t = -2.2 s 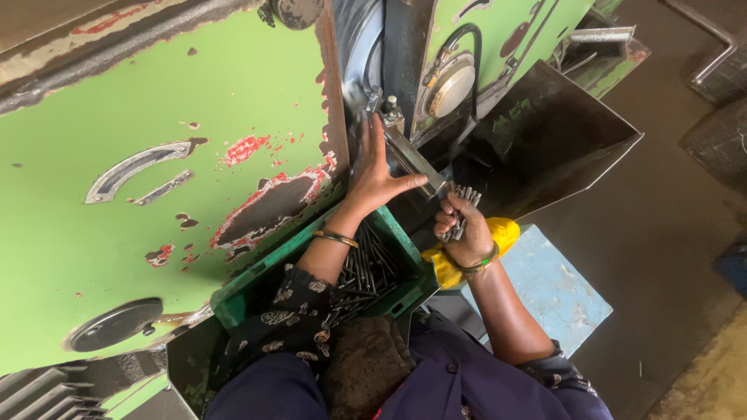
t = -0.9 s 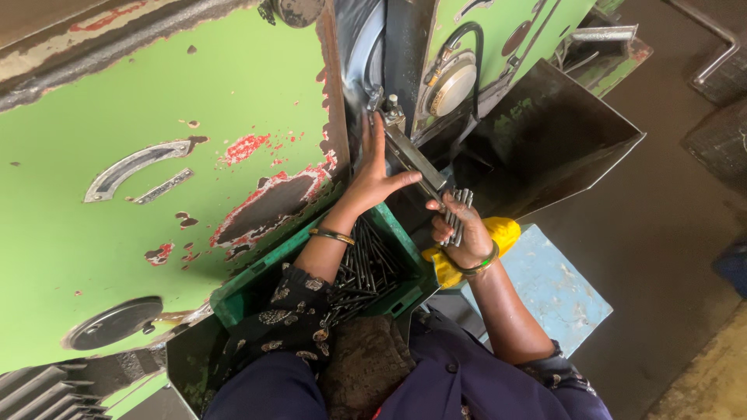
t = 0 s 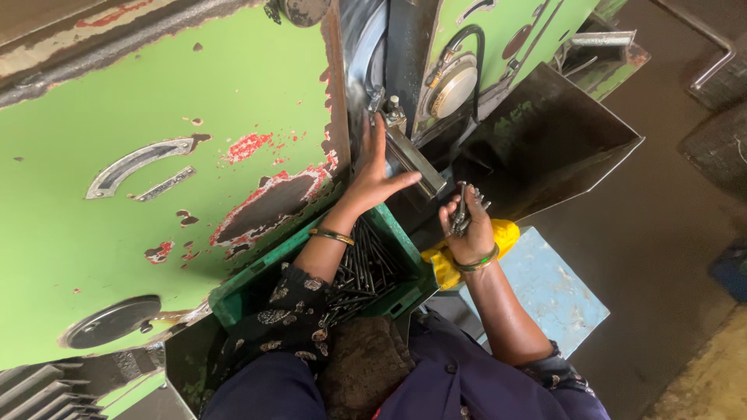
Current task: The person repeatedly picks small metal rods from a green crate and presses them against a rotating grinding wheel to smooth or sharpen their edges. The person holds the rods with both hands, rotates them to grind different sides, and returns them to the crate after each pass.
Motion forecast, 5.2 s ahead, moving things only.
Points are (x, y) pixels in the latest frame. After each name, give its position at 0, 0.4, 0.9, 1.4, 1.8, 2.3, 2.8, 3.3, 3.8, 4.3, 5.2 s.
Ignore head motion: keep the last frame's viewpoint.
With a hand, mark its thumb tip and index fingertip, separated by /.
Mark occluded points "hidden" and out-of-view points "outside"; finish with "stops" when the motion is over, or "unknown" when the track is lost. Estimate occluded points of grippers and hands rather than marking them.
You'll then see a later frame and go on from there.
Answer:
left hand: (419, 178)/(374, 113) (404, 160)/(375, 115) (420, 189)/(371, 113) (403, 158)/(374, 115) (423, 191)/(373, 112) (405, 160)/(374, 115) (421, 188)/(373, 114) (397, 149)/(374, 114) (419, 181)/(373, 115) (403, 158)/(374, 116) (418, 179)/(373, 114)
right hand: (472, 189)/(464, 186) (465, 192)/(459, 192) (452, 201)/(442, 179) (462, 192)/(455, 182) (463, 194)/(464, 183) (468, 191)/(459, 181) (455, 198)/(445, 192) (459, 197)/(453, 179) (477, 193)/(462, 177) (473, 201)/(456, 177) (459, 195)/(442, 180)

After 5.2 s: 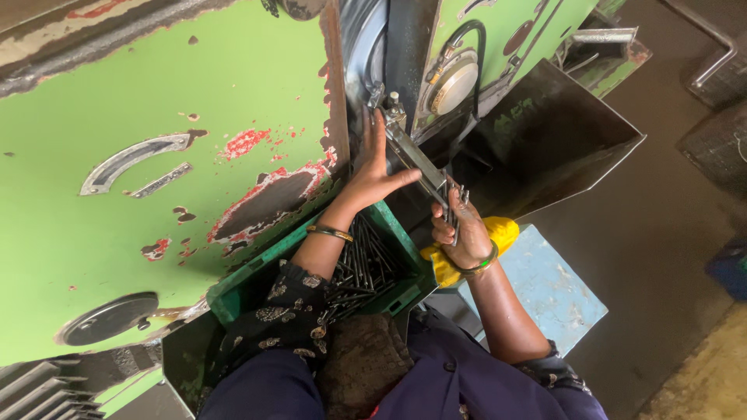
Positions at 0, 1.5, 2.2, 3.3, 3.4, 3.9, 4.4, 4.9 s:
left hand: (418, 176)/(373, 110) (419, 181)/(374, 110) (424, 188)/(373, 109) (421, 182)/(373, 111) (419, 176)/(373, 109) (411, 158)/(374, 108) (412, 164)/(374, 110) (402, 152)/(374, 110)
right hand: (459, 193)/(442, 178) (454, 196)/(445, 201) (456, 194)/(447, 181) (453, 197)/(444, 201) (454, 195)/(446, 199) (473, 190)/(471, 176) (477, 186)/(455, 179) (459, 205)/(443, 175)

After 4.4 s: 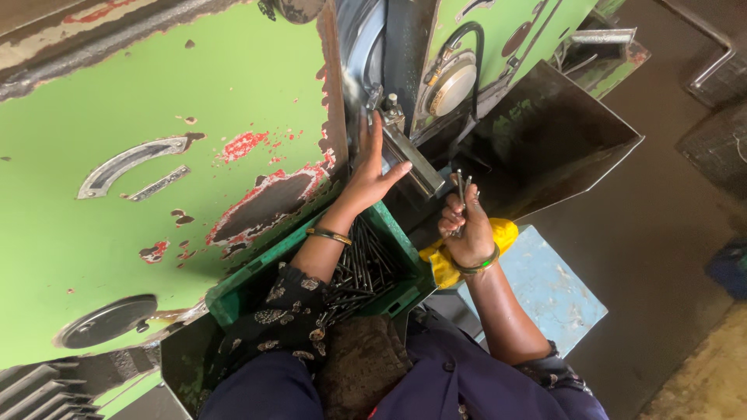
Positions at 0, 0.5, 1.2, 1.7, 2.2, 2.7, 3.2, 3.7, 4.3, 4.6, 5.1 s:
bunch of thin metal rods: (461, 201) (451, 203) (457, 203) (463, 205) (457, 199) (455, 204) (465, 205) (464, 192) (449, 205) (448, 208) (453, 202)
left hand: (411, 166)/(373, 111) (401, 154)/(373, 111) (397, 151)/(372, 111) (418, 184)/(371, 114) (403, 159)/(374, 115) (420, 182)/(374, 113) (407, 156)/(374, 111) (415, 170)/(374, 111) (405, 155)/(374, 109) (421, 185)/(373, 113) (407, 155)/(373, 108)
right hand: (476, 187)/(454, 180) (458, 206)/(442, 176) (456, 194)/(453, 177) (475, 191)/(463, 176) (460, 202)/(448, 176) (460, 194)/(439, 178) (468, 198)/(469, 183) (476, 191)/(461, 180) (454, 206)/(441, 176) (455, 198)/(437, 177) (460, 192)/(447, 172)

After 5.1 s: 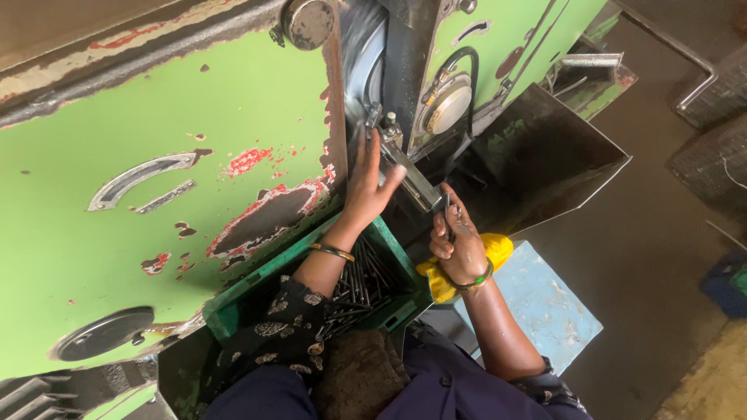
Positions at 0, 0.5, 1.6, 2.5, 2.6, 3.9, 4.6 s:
left hand: (404, 171)/(371, 125) (412, 185)/(372, 127) (407, 179)/(371, 128) (407, 182)/(371, 130) (405, 180)/(371, 130) (394, 162)/(371, 129) (403, 176)/(372, 130)
right hand: (456, 207)/(443, 187) (456, 207)/(445, 190) (450, 210)/(447, 206) (468, 205)/(459, 197) (470, 205)/(458, 199) (454, 210)/(453, 203) (471, 208)/(460, 197)

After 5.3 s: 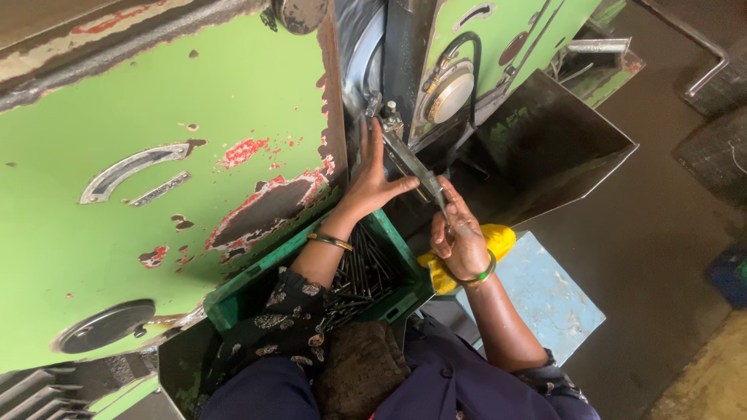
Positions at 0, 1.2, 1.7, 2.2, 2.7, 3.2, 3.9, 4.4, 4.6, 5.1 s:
left hand: (416, 185)/(371, 117) (404, 166)/(374, 120) (396, 158)/(373, 120) (409, 189)/(395, 126) (371, 227)/(386, 190) (390, 219)/(397, 216) (438, 213)/(440, 217) (431, 224)/(431, 228) (422, 218)/(424, 220) (393, 212)/(389, 217)
right hand: (455, 206)/(440, 181) (460, 198)/(437, 185) (458, 199)/(438, 189) (465, 191)/(452, 178) (472, 189)/(471, 169) (398, 279)/(381, 250) (369, 261)/(357, 244) (378, 251)/(373, 244) (359, 235)/(355, 230) (333, 230)/(329, 226)

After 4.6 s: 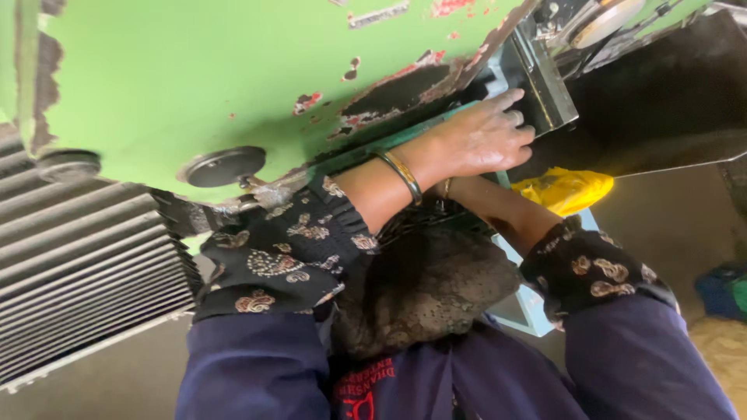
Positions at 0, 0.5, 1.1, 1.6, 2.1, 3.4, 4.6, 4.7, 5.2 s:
bunch of thin metal rods: hidden hidden hidden (413, 169) (428, 186) (473, 179) (522, 140) (521, 141) (529, 137)
left hand: (506, 149)/(506, 153) (474, 137)/(466, 142) (464, 131)/(456, 138) (467, 130)/(462, 131) (473, 127)/(466, 121) (438, 121)/(458, 111) (495, 113)/(468, 23) (496, 121)/(471, 24) (487, 76)/(474, 24)
right hand: (412, 157)/(408, 151) (392, 143)/(386, 138) (381, 179)/(367, 155) (408, 187)/(393, 170) (422, 202)/(419, 190) (466, 177)/(454, 173) (520, 132)/(512, 136) (518, 134)/(511, 135) (530, 129)/(524, 118)

